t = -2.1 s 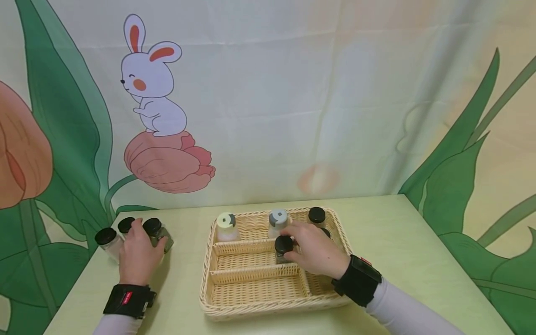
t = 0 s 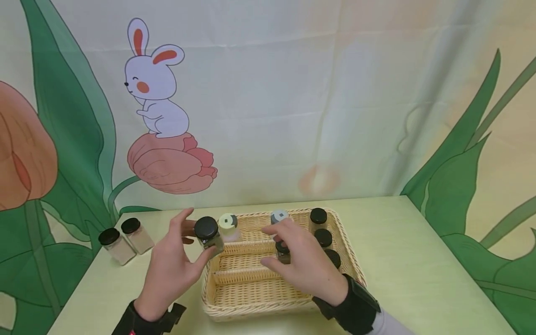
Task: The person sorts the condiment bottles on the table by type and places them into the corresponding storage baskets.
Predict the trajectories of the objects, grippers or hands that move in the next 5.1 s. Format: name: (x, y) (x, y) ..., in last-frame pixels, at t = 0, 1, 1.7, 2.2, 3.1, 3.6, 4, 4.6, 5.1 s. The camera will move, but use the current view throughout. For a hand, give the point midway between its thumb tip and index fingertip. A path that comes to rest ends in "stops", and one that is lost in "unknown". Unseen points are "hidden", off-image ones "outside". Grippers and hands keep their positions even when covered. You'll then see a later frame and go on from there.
black-lidded jar of dark green herbs: (209, 236) (238, 257) (235, 255) (231, 250) (229, 245) (229, 248) (229, 251) (226, 254) (226, 256)
left hand: (206, 227) (234, 245) (233, 242) (226, 240) (161, 220) (134, 219) (121, 225) (116, 232) (117, 238)
right hand: (260, 242) (234, 249) (229, 247) (226, 239) (226, 235) (226, 240) (225, 242) (223, 247) (223, 251)

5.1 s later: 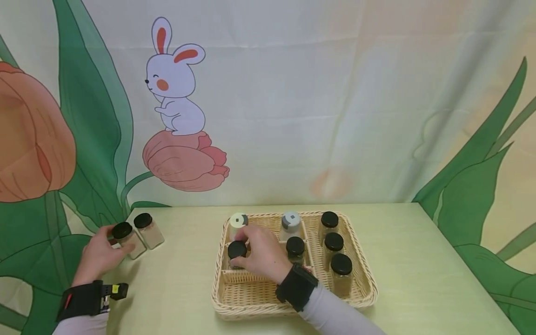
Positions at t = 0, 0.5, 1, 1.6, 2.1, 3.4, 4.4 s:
black-lidded jar of pale pinkish powder: (129, 240) (128, 240) (128, 240) (124, 241) (118, 236) (167, 224) (242, 259)
left hand: (130, 232) (131, 234) (131, 234) (127, 234) (121, 229) (170, 220) (245, 254)
right hand: (234, 250) (235, 249) (235, 249) (237, 246) (238, 245) (244, 244) (258, 251)

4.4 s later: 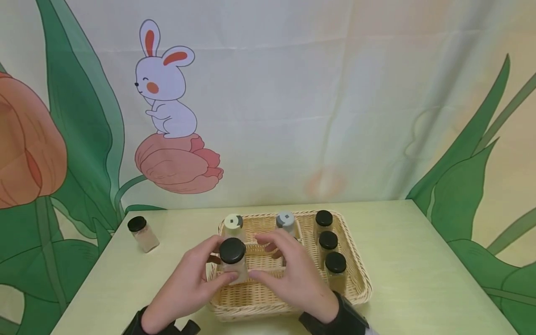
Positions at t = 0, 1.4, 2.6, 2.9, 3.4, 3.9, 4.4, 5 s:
black-lidded jar of pale pinkish powder: (234, 262) (261, 277) (277, 271) (284, 271) (292, 270) (294, 272) (294, 277) (295, 281)
left hand: (240, 256) (265, 275) (243, 251) (218, 231) (185, 217) (153, 210) (141, 213) (142, 214)
right hand: (251, 252) (253, 269) (271, 258) (277, 257) (285, 256) (288, 260) (289, 266) (289, 272)

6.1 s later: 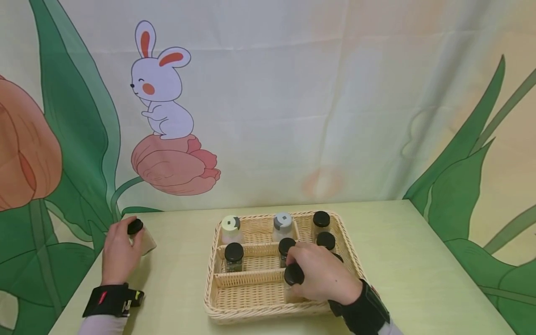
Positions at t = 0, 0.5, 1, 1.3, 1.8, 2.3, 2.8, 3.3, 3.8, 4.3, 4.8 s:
black-lidded jar of beige powder: (141, 236) (140, 236) (140, 237) (141, 237) (142, 236) (148, 229) (167, 227) (189, 234) (212, 247) (234, 260) (249, 270)
left hand: (142, 222) (142, 222) (141, 222) (141, 222) (141, 220) (149, 213) (165, 210) (182, 214) (204, 227) (228, 240) (246, 254)
right hand: (287, 275) (289, 273) (290, 273) (290, 272) (290, 272) (290, 272) (290, 270) (284, 263) (271, 256) (258, 255) (246, 259)

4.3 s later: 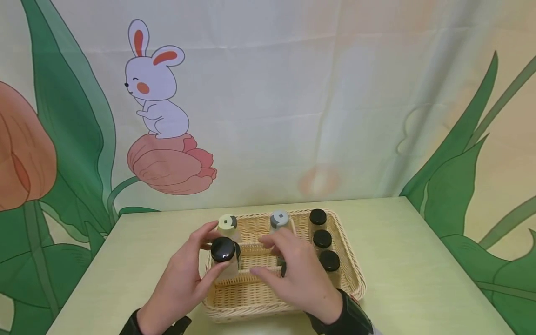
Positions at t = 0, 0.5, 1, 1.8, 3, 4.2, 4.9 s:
black-lidded jar of beige powder: (225, 258) (242, 267) (245, 271) (245, 274) (233, 286) (228, 288) (228, 286)
left hand: (224, 239) (242, 252) (243, 254) (245, 256) (203, 236) stops
right hand: (254, 253) (242, 257) (237, 261) (240, 263) (228, 274) stops

